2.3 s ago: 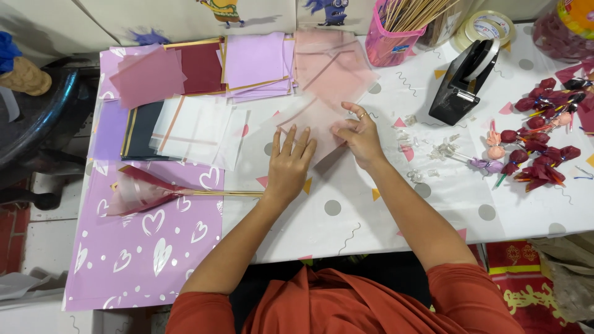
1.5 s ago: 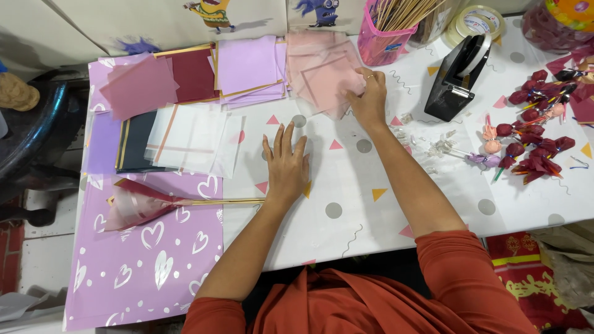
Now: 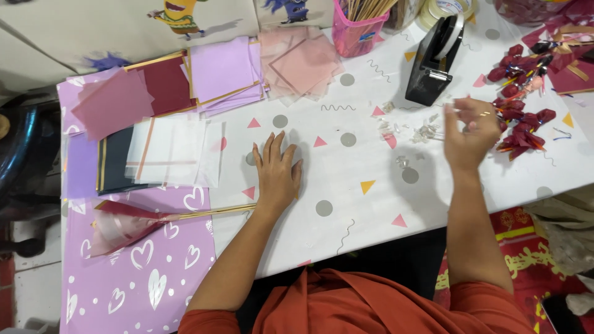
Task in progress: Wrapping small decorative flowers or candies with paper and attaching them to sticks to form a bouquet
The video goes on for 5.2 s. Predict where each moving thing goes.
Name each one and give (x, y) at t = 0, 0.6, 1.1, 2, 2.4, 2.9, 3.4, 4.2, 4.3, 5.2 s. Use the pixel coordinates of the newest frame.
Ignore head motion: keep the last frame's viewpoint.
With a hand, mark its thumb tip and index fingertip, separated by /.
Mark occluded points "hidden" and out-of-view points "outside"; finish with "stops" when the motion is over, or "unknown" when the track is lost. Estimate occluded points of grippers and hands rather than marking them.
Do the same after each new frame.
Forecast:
maroon lollipop with green stick: hidden (495, 127) (347, 146) (299, 164) (295, 162) (298, 165) (302, 165) (299, 162) (299, 162) (305, 164)
left hand: (297, 161)/(294, 149) (301, 164)/(298, 152) (324, 171)/(312, 142) (299, 161)/(309, 174) (296, 160)/(298, 178) (298, 161)/(296, 183) (307, 161)/(303, 174) (302, 160)/(306, 171) (302, 160)/(305, 169) (309, 163)/(307, 169)
right hand: (449, 102)/(456, 103) (495, 131)/(503, 120) (353, 144)/(358, 122) (301, 152)/(300, 158) (303, 149)/(302, 157) (302, 155)/(304, 162) (304, 153)/(307, 161) (400, 110)/(388, 102) (402, 107)/(393, 99) outside/(383, 0)

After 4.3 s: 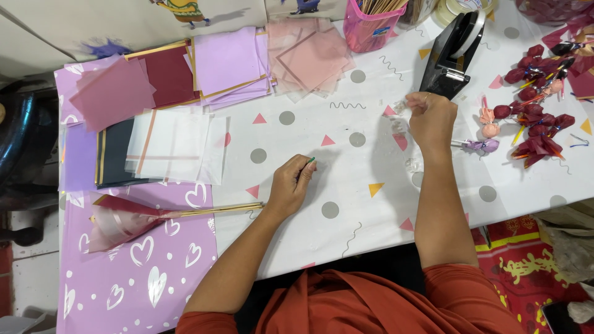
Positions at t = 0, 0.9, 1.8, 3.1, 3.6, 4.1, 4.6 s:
right hand: (417, 108)/(408, 98) outside outside unknown

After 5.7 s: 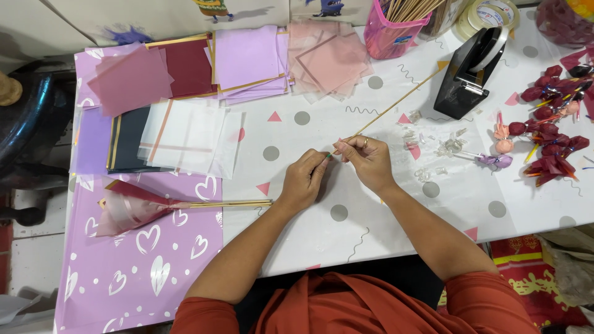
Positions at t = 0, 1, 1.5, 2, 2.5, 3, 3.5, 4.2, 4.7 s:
maroon lollipop with green stick: (324, 158) (313, 170) (320, 172) (315, 161) (317, 160) (317, 160) (316, 154) (318, 148) (322, 152)
wooden skewer: (389, 109) (390, 154) (391, 156) (368, 136) (350, 95) (350, 97) (344, 86) (339, 85) (358, 87)
piece of clear tape: hidden hidden hidden hidden hidden (485, 76) hidden hidden (329, 150)
left hand: (323, 157)/(331, 161) (314, 166)/(317, 168) (318, 169)/(322, 170) (313, 159)/(317, 161) (318, 158)/(327, 160) (319, 157)/(328, 159) (317, 152)/(326, 153) (319, 146)/(328, 147) (323, 149)/(332, 150)
right hand: (339, 144)/(339, 154) (333, 160)/(347, 168) (334, 164)/(348, 174) (354, 137)/(367, 111) (485, 74)/(481, 85) (491, 75)/(488, 83) (477, 96)/(477, 101) (439, 103)/(438, 109) (331, 152)/(334, 155)

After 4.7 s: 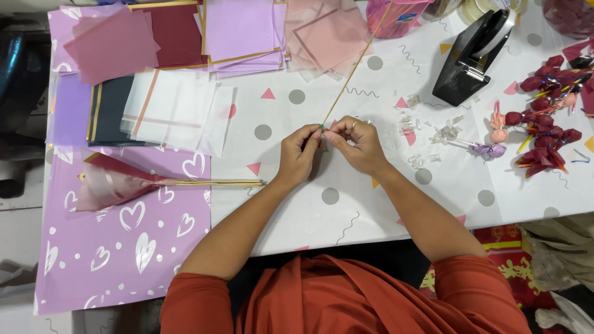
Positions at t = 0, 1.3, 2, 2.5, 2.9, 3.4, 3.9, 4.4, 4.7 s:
maroon lollipop with green stick: (316, 133) (315, 137) (312, 137) (314, 142) (324, 149) (323, 152) (313, 130) (309, 138) (314, 143)
wooden skewer: (357, 64) (364, 73) (366, 71) (372, 73) (396, 84) (407, 102) (390, 82) (387, 74) (392, 72)
piece of clear tape: (324, 131) (324, 129) (322, 128) (327, 131) (336, 140) (340, 144) (326, 129) (325, 127) (330, 132)
left hand: (318, 130)/(327, 131) (319, 138)/(324, 127) (318, 134)/(323, 127) (319, 136)/(323, 136) (329, 146)/(333, 147) (332, 150)/(333, 151) (313, 128)/(316, 125) (316, 131)/(318, 130) (322, 138)/(324, 139)
right hand: (326, 133)/(328, 136) (330, 124)/(334, 132) (332, 124)/(332, 129) (331, 124)/(333, 127) (334, 130)/(331, 133) (330, 135)/(342, 93) (330, 137)/(328, 125) (328, 129)/(328, 130) (333, 126)/(335, 132)

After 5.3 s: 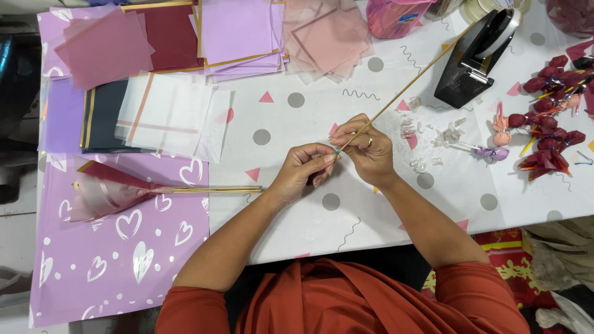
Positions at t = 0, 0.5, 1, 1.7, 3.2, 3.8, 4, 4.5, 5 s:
maroon lollipop with green stick: (322, 162) (308, 147) (314, 146) (311, 157) (316, 153) (322, 154) (320, 153) (325, 156) (329, 159)
wooden skewer: (403, 90) (392, 85) (392, 99) (400, 92) (406, 121) (414, 98) (407, 83) stops
piece of clear tape: (339, 151) (325, 132) (327, 137) (330, 144) (329, 144) (342, 144) (338, 141) (343, 143) (342, 146)
left hand: (332, 156)/(338, 156) (316, 141)/(321, 133) (314, 141)/(322, 135) (322, 149)/(327, 148) (324, 149)/(324, 151) (336, 158)/(335, 145) (332, 154)/(333, 146) (336, 157)/(338, 145) (339, 161)/(337, 140)
right hand: (338, 143)/(331, 141) (345, 127)/(339, 117) (328, 144)/(329, 142) (335, 136)/(331, 140) (328, 144)/(331, 140) (345, 133)/(350, 142) (357, 126)/(342, 127) (346, 131)/(350, 140) (341, 135)/(346, 140)

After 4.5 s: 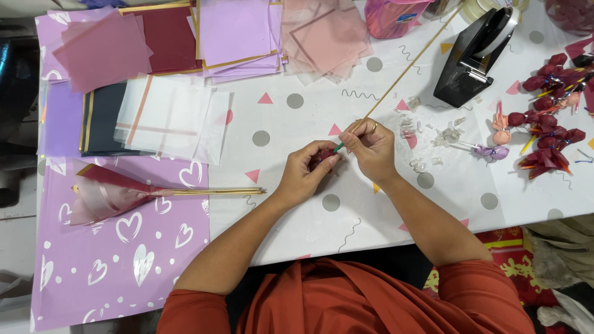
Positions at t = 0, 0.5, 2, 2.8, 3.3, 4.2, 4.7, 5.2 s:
maroon lollipop with green stick: (324, 157) (328, 160) (318, 154) (321, 156) (322, 156) (300, 161) (303, 166) (310, 167)
wooden skewer: (402, 76) (403, 79) (379, 73) (377, 84) (381, 83) (290, 92) (293, 89) (294, 94)
left hand: (335, 158)/(337, 146) (338, 162)/(336, 141) (329, 151)/(334, 150) (329, 150)/(335, 152) (331, 153)/(335, 150) (296, 130)/(303, 134) (296, 134)/(280, 109) (312, 145)/(312, 126)
right hand: (345, 132)/(350, 140) (340, 136)/(346, 140) (339, 132)/(340, 141) (334, 137)/(339, 144) (334, 136)/(339, 143) (304, 175)/(318, 171) (305, 184)/(308, 167) (368, 116)/(373, 113)

